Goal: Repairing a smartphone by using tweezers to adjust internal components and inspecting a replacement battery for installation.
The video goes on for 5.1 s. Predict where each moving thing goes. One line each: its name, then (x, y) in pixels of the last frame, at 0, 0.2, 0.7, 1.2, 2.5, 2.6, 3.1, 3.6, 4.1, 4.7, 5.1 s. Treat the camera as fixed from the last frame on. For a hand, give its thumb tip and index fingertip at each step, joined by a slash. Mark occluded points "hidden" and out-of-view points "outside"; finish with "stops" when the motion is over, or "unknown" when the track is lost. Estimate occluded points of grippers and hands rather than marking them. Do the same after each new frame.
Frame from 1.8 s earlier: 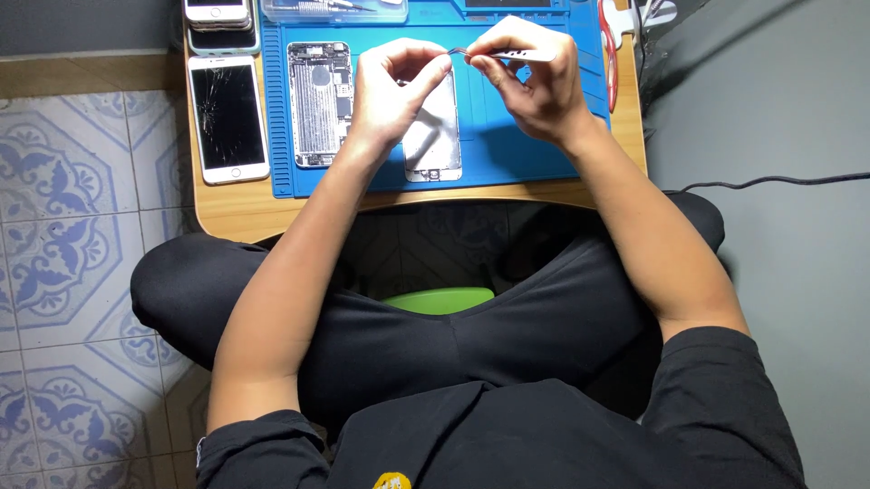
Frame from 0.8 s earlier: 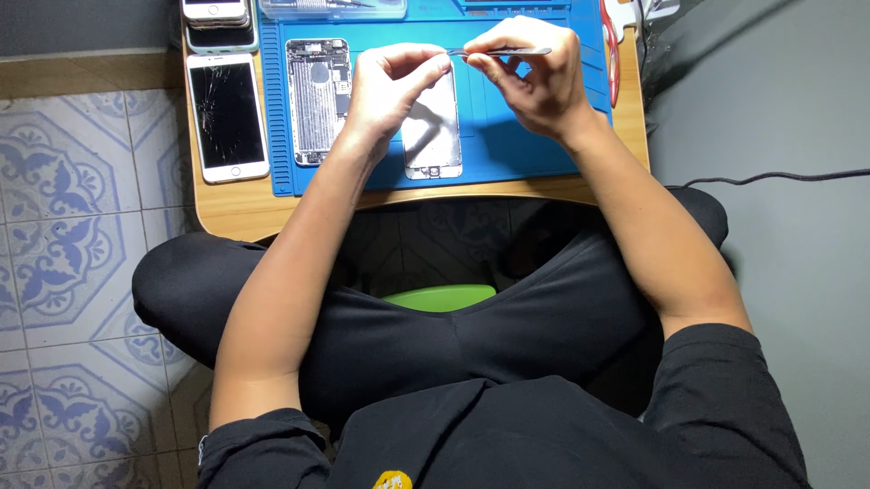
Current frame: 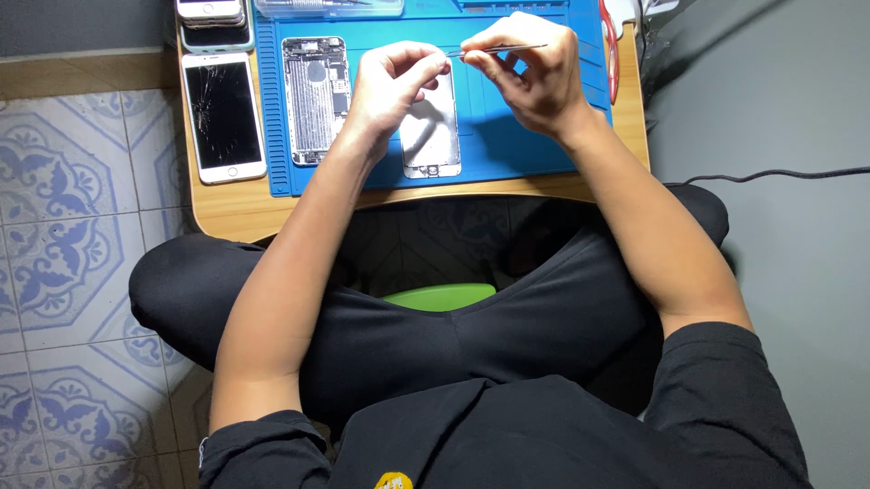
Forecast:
metal tweezers: (503, 48) (502, 51) (501, 51) (503, 47) (485, 49) (484, 49) (482, 49) (483, 49) (484, 50) (532, 22) (571, 17)
left hand: (444, 57)/(450, 64) (443, 57)/(451, 64) (441, 58)/(449, 66) (447, 58)/(449, 65) (444, 102)/(433, 73) (444, 102)/(432, 74) (445, 101)/(432, 75) stops
right hand: (465, 56)/(466, 51) (462, 58)/(466, 53) (461, 58)/(464, 52) (464, 57)/(470, 49) (462, 48)/(460, 62) (462, 48)/(460, 61) (460, 49)/(458, 59) (463, 47)/(460, 61) (462, 49)/(459, 60) (508, 6)/outside (576, 25)/(574, 17)

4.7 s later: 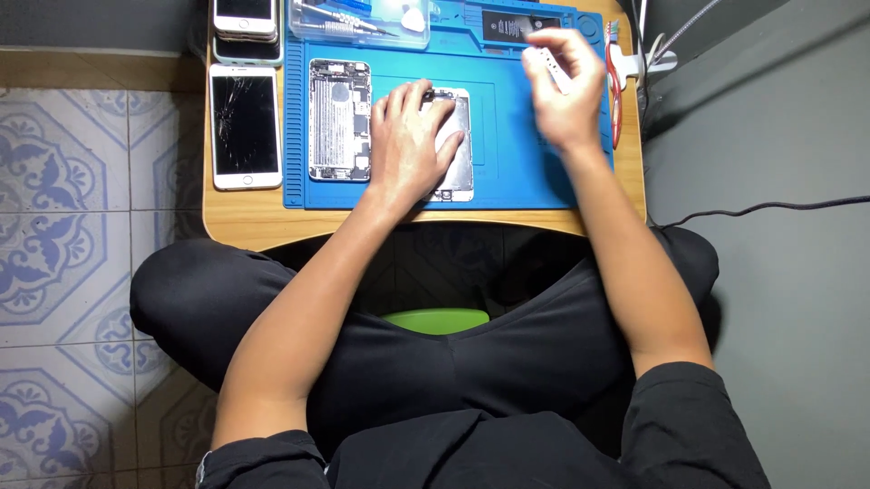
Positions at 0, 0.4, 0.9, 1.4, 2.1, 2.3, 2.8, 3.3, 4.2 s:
metal tweezers: (552, 68) (583, 66) (572, 81) (575, 97) stops
small blue screwdriver: (348, 16) (348, 16) (348, 16) (348, 16) (468, 14) (512, 63) (500, 73) (482, 67) (479, 68)
right hand: (529, 51)/(528, 41) (585, 74)/(584, 66) (576, 82)/(577, 72) (408, 13)/(406, 11) (462, 16)/(469, 8) (508, 58)/(521, 39) (488, 89)/(508, 47) (467, 77)/(496, 44) (464, 79)/(490, 47)

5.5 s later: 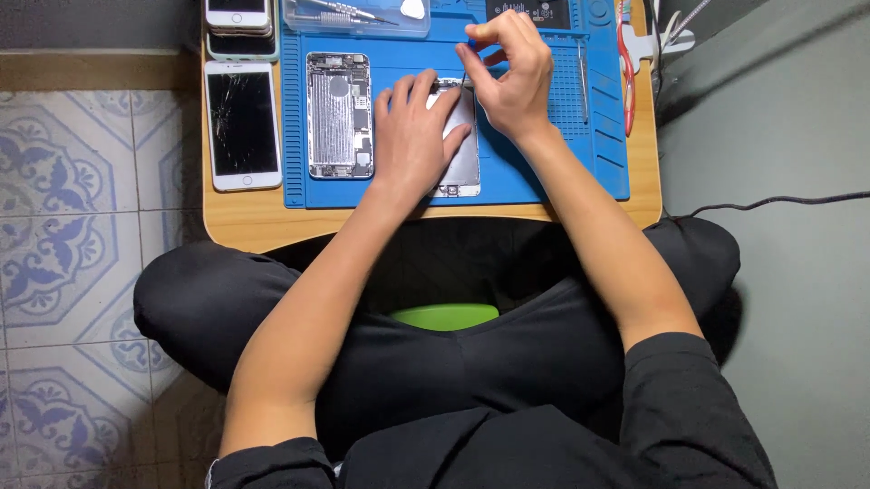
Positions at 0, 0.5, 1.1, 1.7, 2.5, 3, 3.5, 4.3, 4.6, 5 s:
phone screen assembly: (453, 139) (453, 139) (453, 139) (453, 139) (453, 139) (453, 139) (453, 139) (454, 137) (441, 126) (453, 103)
small blue screwdriver: (469, 52) (471, 48) (472, 51) (478, 58) (467, 53) (489, 20) outside outside stops
left hand: (466, 125)/(455, 95) (466, 126)/(453, 96) (465, 126)/(456, 94) (466, 126)/(456, 94) (467, 124)/(456, 94) (467, 125)/(456, 92) (453, 133)/(442, 104) (467, 124)/(444, 65) (459, 102)/(424, 31) (445, 84)/(418, 55)
right hand: (461, 41)/(470, 41) (466, 40)/(468, 38) (470, 41)/(466, 32) (472, 40)/(479, 47) (462, 46)/(462, 34) (504, 14)/(508, 2) outside (443, 12)/(445, 10) (476, 131)/(477, 116) (483, 109)/(487, 112)

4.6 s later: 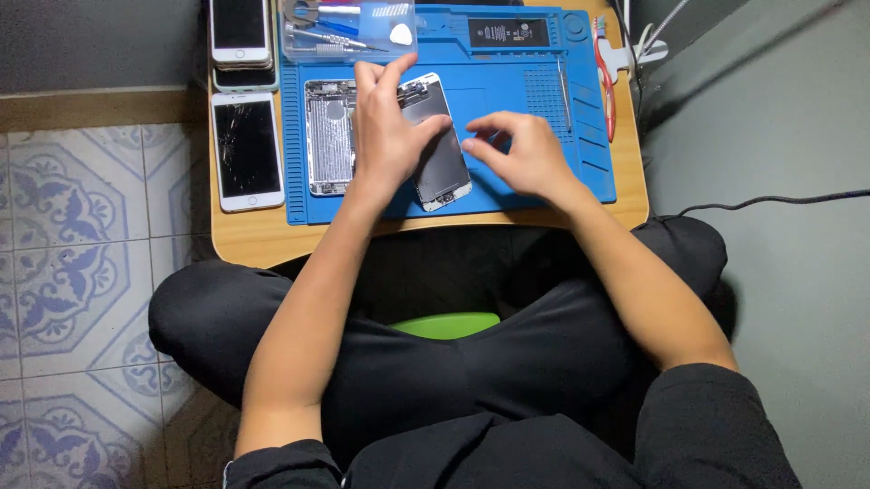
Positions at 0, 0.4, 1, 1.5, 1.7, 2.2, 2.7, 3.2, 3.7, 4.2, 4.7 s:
phone screen assembly: (432, 141) (441, 119) (456, 128) (456, 131) (455, 131) (454, 125) (453, 121) (451, 126) stops
left hand: (449, 118)/(412, 56) (433, 103)/(406, 78) (442, 130)/(439, 125) (442, 134)/(439, 129) (440, 131)/(440, 128) (439, 119)/(438, 117) (438, 111)/(436, 110) (437, 115)/(434, 115) stops
right hand: (465, 144)/(466, 130) (470, 123)/(474, 126) (469, 133)/(475, 127) (493, 136)/(486, 127) (495, 142)/(490, 129) (504, 130)/(495, 119) (500, 125)/(499, 125) (496, 126)/(498, 126) (496, 127)/(498, 126) (499, 133)/(500, 130) (519, 101)/(522, 79)

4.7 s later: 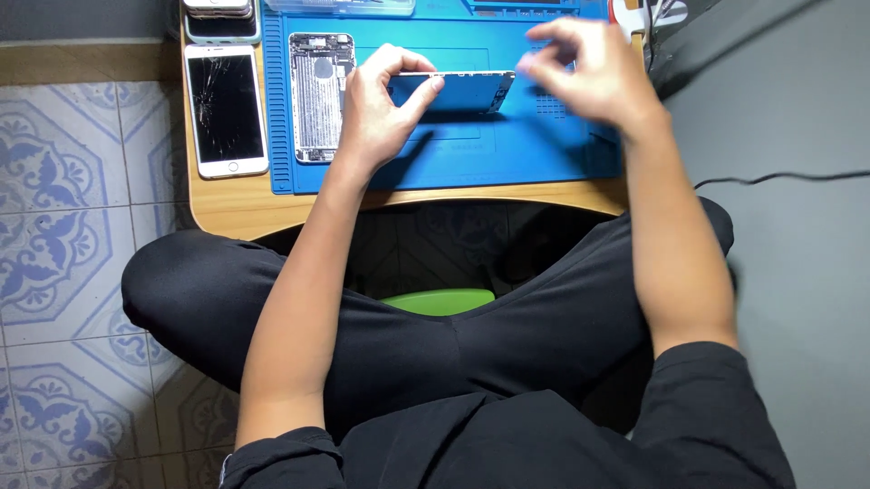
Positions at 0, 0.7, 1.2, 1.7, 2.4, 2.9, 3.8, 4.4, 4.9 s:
metal tweezers: (573, 54) (572, 69) (562, 74) (597, 12) (595, 11) outside outside (542, 8) (542, 10)
right hand: (525, 63)/(530, 38) (573, 36)/(567, 35) (571, 44)/(562, 33) (570, 12)/(576, 23) (570, 1)/(570, 12) outside/(542, 3) outside/(535, 3) (514, 22)/(515, 29) (514, 22)/(515, 27)

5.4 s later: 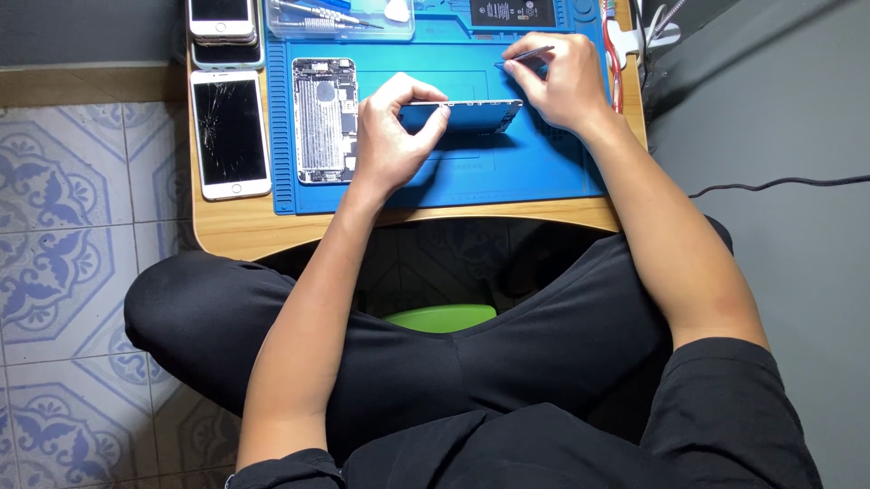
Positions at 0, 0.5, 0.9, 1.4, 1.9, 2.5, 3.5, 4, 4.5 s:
small shiny metal plate: (496, 65) (496, 65) (496, 65) (496, 65) (496, 65) (496, 65) (496, 65) (495, 62) (467, 73)
right hand: (504, 61)/(505, 57) (509, 56)/(511, 62) (508, 57)/(510, 58) (505, 66)/(505, 60) (511, 54)/(512, 55) (510, 54)/(512, 56) (510, 54)/(511, 56) (510, 54)/(510, 56) (490, 72)/(485, 69)

